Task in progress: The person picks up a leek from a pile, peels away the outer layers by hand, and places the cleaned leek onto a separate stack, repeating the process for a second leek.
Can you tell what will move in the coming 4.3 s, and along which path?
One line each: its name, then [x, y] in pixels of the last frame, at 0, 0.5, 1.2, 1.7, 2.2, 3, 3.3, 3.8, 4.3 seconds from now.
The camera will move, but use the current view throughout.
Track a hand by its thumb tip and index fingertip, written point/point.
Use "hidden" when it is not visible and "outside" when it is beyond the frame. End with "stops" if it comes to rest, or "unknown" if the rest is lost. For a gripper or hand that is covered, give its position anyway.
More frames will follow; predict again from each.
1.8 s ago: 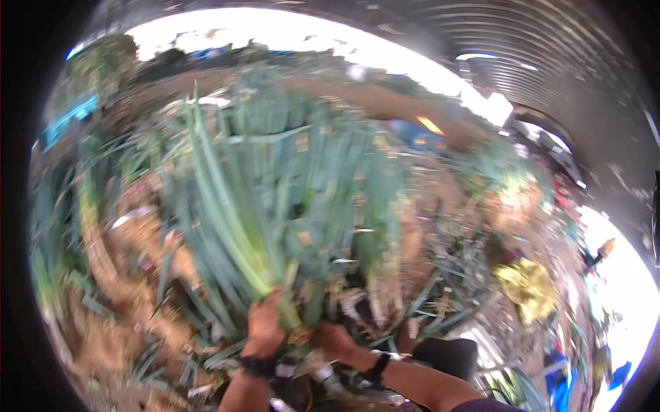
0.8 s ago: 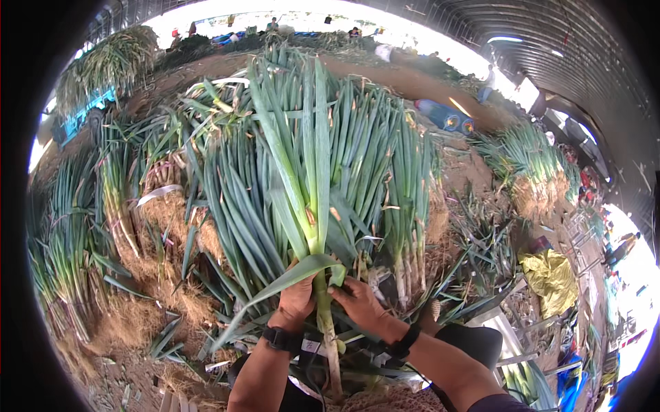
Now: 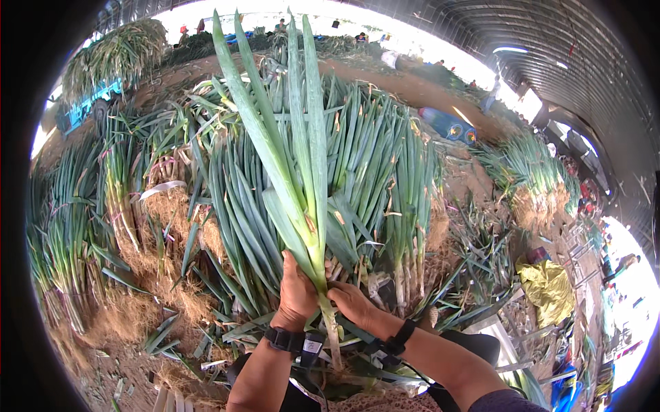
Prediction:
long leek with upright green leaves: [315, 247] [324, 247] [333, 249] [321, 243] [316, 254] [292, 242] [306, 237] [300, 244] [279, 241]
left hand: [282, 252]/[321, 255] [332, 271]/[336, 271] [336, 275]/[343, 280] [314, 254]/[329, 255] [315, 265]/[326, 258] [288, 258]/[304, 252] [299, 256]/[315, 247] [309, 258]/[311, 251] [294, 247]/[293, 241]
right hand: [326, 297]/[326, 294] [334, 243]/[335, 239] [344, 247]/[345, 242] [361, 294]/[364, 276] [322, 291]/[321, 278] [339, 302]/[333, 300] [327, 292]/[325, 279] [321, 300]/[324, 293] [330, 301]/[325, 295]

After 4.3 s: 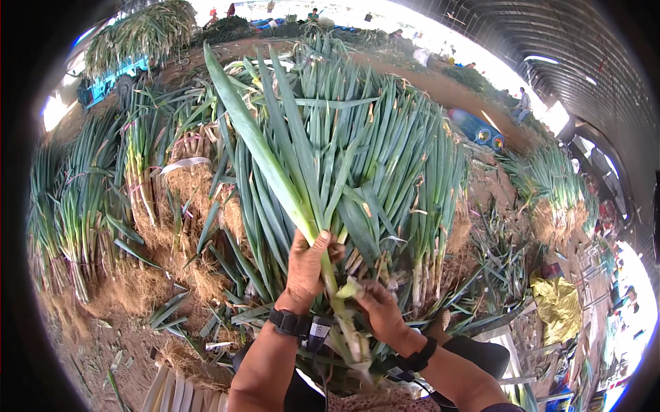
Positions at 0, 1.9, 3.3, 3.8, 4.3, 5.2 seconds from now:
long leek with upright green leaves: [309, 227] [306, 211] [259, 214] [242, 204] [297, 182] [277, 188]
left hand: [325, 234]/[324, 229] [317, 241]/[319, 235] [274, 225]/[275, 219] [264, 217]/[260, 216] [322, 246]/[334, 245] [307, 236]/[305, 233]
right hand: [355, 294]/[350, 288] [333, 300]/[340, 289] [372, 369]/[375, 361] [359, 338]/[362, 315] [353, 320]/[353, 315] [337, 299]/[345, 290]

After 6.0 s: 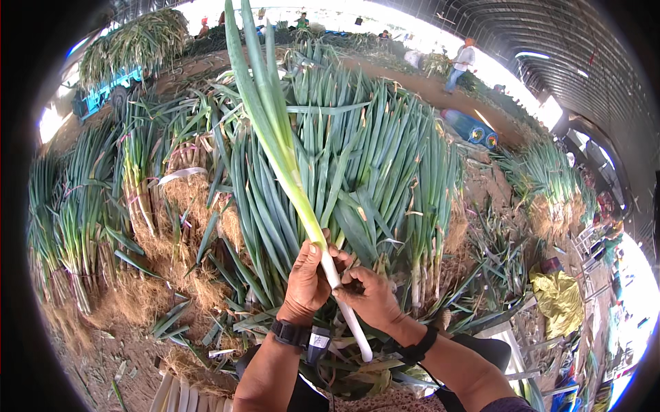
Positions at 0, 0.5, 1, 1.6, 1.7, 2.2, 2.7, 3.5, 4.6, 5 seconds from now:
long leek with upright green leaves: [299, 201] [299, 207] [261, 212] [265, 203] [265, 202] [239, 225] [233, 245] [139, 309] hidden hidden
thin white strip of leek skin: hidden [349, 288] hidden hidden hidden hidden [349, 345] [387, 389] [320, 359] [322, 350]
left hand: [312, 245]/[328, 232] [307, 235]/[307, 228] [264, 226]/[276, 221] [290, 235]/[293, 220] [291, 236]/[291, 220] [265, 246]/[266, 246] [270, 276]/[272, 272] [145, 312]/[149, 315] unknown
right hand: [338, 291]/[349, 283] [344, 299]/[348, 294] [363, 339]/[369, 325] [337, 295]/[345, 288] [335, 298]/[342, 291] [314, 307]/[317, 299] [334, 331]/[330, 323] [390, 388]/[381, 387] [298, 345]/[294, 337] [343, 341]/[339, 335]

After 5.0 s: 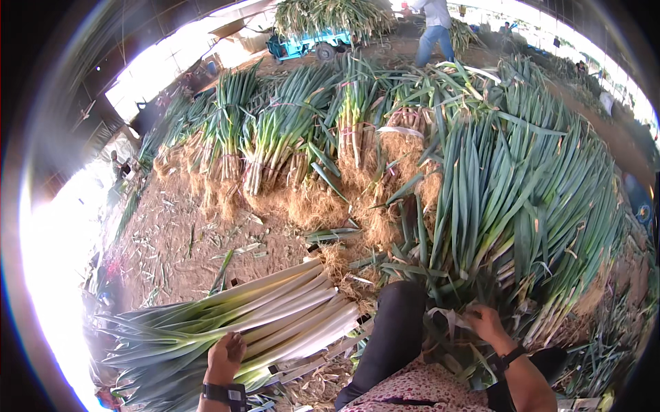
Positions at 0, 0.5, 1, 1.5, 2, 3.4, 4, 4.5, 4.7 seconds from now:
thick leek with broad bent leaves: hidden hidden [528, 263] [528, 263] [528, 263] [516, 236] [480, 224] [504, 253] [503, 252]
left hand: [226, 331]/[229, 331] [238, 347]/[238, 335] [225, 344]/[225, 331] [220, 343]/[217, 331] [347, 240]/[346, 224] [511, 241]/[515, 241] [471, 204]/[485, 214] [497, 221]/[504, 229] [504, 229]/[509, 232]
right hand: [469, 317]/[469, 312] [468, 332]/[468, 326] [471, 329]/[471, 326] [494, 334]/[493, 335] [493, 327]/[494, 329] [505, 276]/[509, 269] [498, 337]/[501, 334] [487, 302]/[489, 296] [494, 279]/[501, 269]

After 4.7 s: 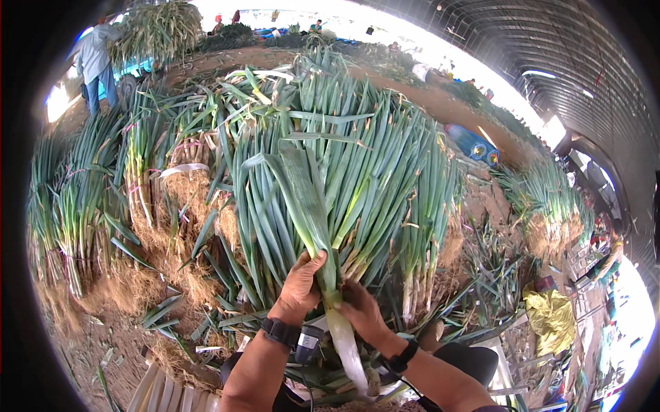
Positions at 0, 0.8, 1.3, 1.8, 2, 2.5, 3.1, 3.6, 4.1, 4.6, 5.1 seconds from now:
thick leek with broad bent leaves: [328, 276] [279, 251] [280, 249] [265, 266] [224, 254] [247, 263] [241, 252] [337, 217] [286, 245] hidden hidden
outer leek leaf with white sheath: [343, 330] [361, 355] [339, 344] [315, 330] stops
outer leek leaf with white sheath: hidden hidden [332, 351] [370, 373] [343, 344] [389, 339] [382, 329] hidden hidden hidden hidden
left hand: [318, 252]/[327, 249] [269, 228]/[277, 231] [286, 238]/[287, 238] [273, 246]/[271, 251] [238, 236]/[236, 241] [248, 236]/[246, 244] [254, 237]/[253, 244] [358, 298]/[352, 289] [336, 328]/[322, 314] unknown
right hand: [332, 308]/[335, 291] [383, 354]/[387, 338] [324, 349]/[318, 322] [392, 395]/[387, 379] [429, 402]/[418, 392] [339, 363]/[337, 340] [383, 355]/[388, 327] [339, 325]/[341, 317] [309, 326]/[306, 309] [258, 380]/[248, 375] [334, 368]/[330, 361]

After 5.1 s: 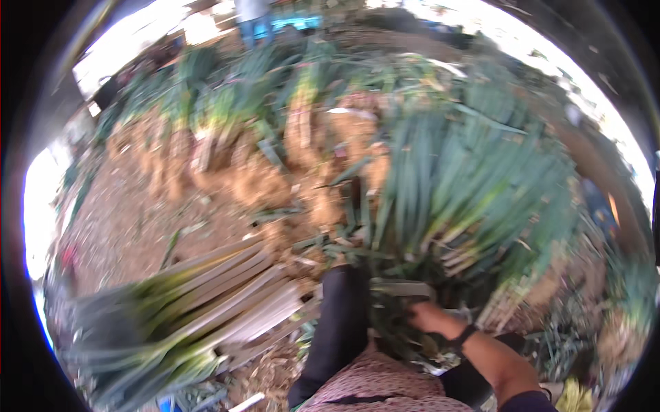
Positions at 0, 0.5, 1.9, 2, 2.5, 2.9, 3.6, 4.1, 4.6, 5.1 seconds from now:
left hand: [216, 395]/[222, 395] [298, 349]/[298, 353] [425, 263]/[426, 242] [421, 271]/[430, 256] [427, 225]/[425, 232] [435, 235]/[436, 238] [422, 269]/[422, 276] [423, 280]/[424, 286] [402, 266]/[407, 254] [437, 235]/[437, 239]
right hand: [405, 322]/[405, 316] [404, 393]/[398, 390] [448, 326]/[449, 326] [448, 336]/[449, 338] [454, 333]/[453, 331] [501, 331]/[499, 327] [491, 319]/[489, 316] [479, 325]/[479, 323] [492, 310]/[494, 307] [489, 318]/[487, 317]

